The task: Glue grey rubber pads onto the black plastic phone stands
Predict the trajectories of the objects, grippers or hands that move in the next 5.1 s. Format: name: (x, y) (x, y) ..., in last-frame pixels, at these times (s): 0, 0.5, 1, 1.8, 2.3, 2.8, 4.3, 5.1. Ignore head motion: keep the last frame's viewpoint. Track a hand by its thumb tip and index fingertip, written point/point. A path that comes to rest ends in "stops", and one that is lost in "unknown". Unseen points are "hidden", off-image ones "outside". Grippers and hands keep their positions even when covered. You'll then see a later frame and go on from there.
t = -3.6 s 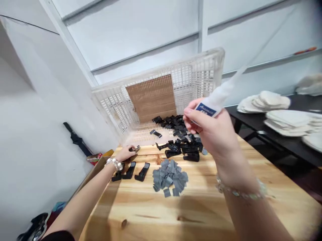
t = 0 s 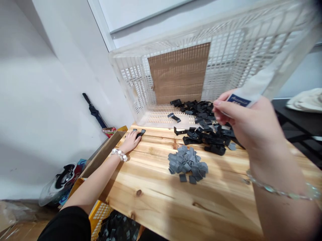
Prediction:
white glue bottle with long nozzle: (248, 95) (236, 100) (223, 106) (204, 150) (211, 147) (213, 144) (202, 158) (193, 164)
black plastic phone stand: hidden hidden hidden hidden hidden hidden (174, 163) (170, 170)
left hand: (140, 137)/(141, 133) (139, 135)/(137, 133) (148, 142)/(147, 136) (186, 162)/(190, 156) (185, 160)/(190, 155) (199, 140)/(199, 138) (173, 162)/(178, 158) (178, 165)/(178, 166)

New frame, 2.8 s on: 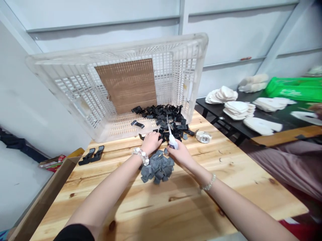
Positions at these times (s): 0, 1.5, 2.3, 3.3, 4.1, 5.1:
white glue bottle with long nozzle: (172, 141) (166, 156) (161, 164) (163, 162) (157, 175) (161, 163)
black plastic phone stand: hidden (145, 171) (142, 181) (145, 181) (147, 182) (143, 177)
grey rubber pad: hidden hidden hidden (153, 172) (149, 185) hidden
left hand: (163, 140)/(162, 138) (144, 170)/(148, 164) (148, 171)/(149, 172) (150, 182)/(150, 178) (155, 189)/(154, 175) (151, 178)/(150, 178)
right hand: (167, 148)/(169, 146) (156, 161)/(161, 161) (154, 174)/(155, 171) (152, 171)/(156, 171) (149, 183)/(153, 182) (151, 172)/(155, 164)

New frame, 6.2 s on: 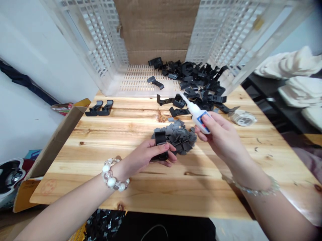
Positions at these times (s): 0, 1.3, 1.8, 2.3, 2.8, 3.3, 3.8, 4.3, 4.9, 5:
white glue bottle with long nozzle: (200, 118) (228, 125) (225, 125) (226, 125) (225, 125) (227, 126) (230, 130) (235, 130) (232, 132) (229, 131)
black plastic phone stand: (160, 147) (168, 165) (167, 165) (168, 165) (167, 165) stops
left hand: (172, 145)/(174, 151) (180, 168)/(177, 178) (180, 166)/(179, 178) (182, 167)/(179, 177) (180, 167)/(178, 176) (180, 166)/(178, 175) (179, 167)/(176, 173) (181, 170)/(177, 175) stops
right hand: (201, 115)/(200, 123) (217, 119)/(222, 119) (213, 120)/(219, 118) (214, 121)/(219, 119) (212, 121)/(219, 119) (214, 122)/(219, 119) (211, 127)/(221, 123) (215, 128)/(226, 122) (212, 130)/(222, 125) (213, 129)/(222, 124)

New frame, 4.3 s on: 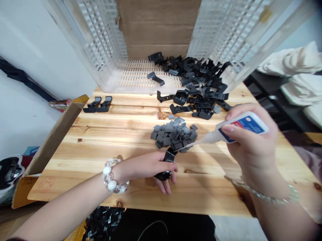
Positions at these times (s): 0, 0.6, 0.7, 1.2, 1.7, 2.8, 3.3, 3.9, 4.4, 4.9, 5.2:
white glue bottle with long nozzle: (238, 128) (235, 129) (232, 128) (233, 128) (235, 128) (202, 125) (184, 151) (184, 144) (186, 139) (188, 138) (189, 139)
black plastic phone stand: (167, 165) (166, 165) (167, 165) (167, 166) (167, 166) (165, 153) (165, 153) (162, 147) (164, 148) stops
grey rubber pad: hidden hidden hidden hidden hidden hidden hidden (170, 148) (174, 152) (173, 151) (175, 152)
left hand: (181, 167)/(176, 173) (181, 167)/(176, 173) (181, 168)/(176, 173) (182, 168)/(175, 173) (181, 168)/(176, 174) (176, 154)/(176, 159) (176, 160)/(174, 162) (174, 151)/(172, 154) (175, 154)/(172, 154) (174, 154)/(171, 151) (176, 156)/(172, 158)
right hand: (217, 125)/(229, 119) (214, 127)/(224, 122) (215, 126)/(224, 121) (214, 126)/(224, 121) (217, 126)/(226, 121) (189, 138)/(195, 128) (173, 154)/(176, 155) (172, 151)/(175, 148) (173, 152)/(177, 149) (174, 152)/(178, 143) (177, 152)/(179, 144)

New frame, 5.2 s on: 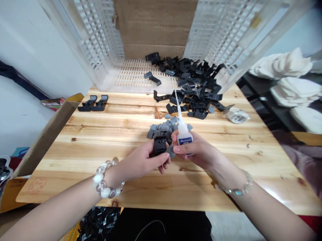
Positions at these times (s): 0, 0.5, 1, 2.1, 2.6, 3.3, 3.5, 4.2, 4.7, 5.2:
black plastic phone stand: (160, 149) (164, 153) (167, 154) (167, 152) (168, 153) (168, 152) (168, 152) (162, 158) stops
grey rubber pad: (171, 151) (171, 142) (169, 143) (168, 144) (169, 143) (169, 143) (169, 143) (167, 147) stops
left hand: (172, 154)/(168, 156) (173, 159)/(174, 154) (174, 160)/(174, 154) (174, 161)/(175, 151) (174, 161)/(175, 152) (174, 160)/(175, 152) (174, 160)/(175, 152) (170, 153)/(172, 151) (171, 151)/(170, 156) (170, 152)/(170, 155)
right hand: (172, 150)/(175, 142) (172, 140)/(178, 138) stops

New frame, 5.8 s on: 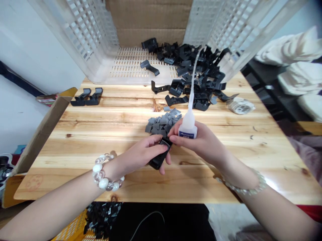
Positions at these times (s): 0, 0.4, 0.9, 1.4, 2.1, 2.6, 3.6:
white glue bottle with long nozzle: (188, 128) (181, 134) (181, 136) (182, 134) (180, 135) stops
left hand: (170, 146)/(170, 149) (171, 146)/(171, 149) (172, 147)/(170, 149) (167, 143)/(164, 141) (164, 143)/(161, 141) stops
right hand: (169, 141)/(175, 136) (167, 145)/(171, 140) (169, 144)/(171, 141) (169, 141)/(172, 138) (166, 143)/(170, 139) stops

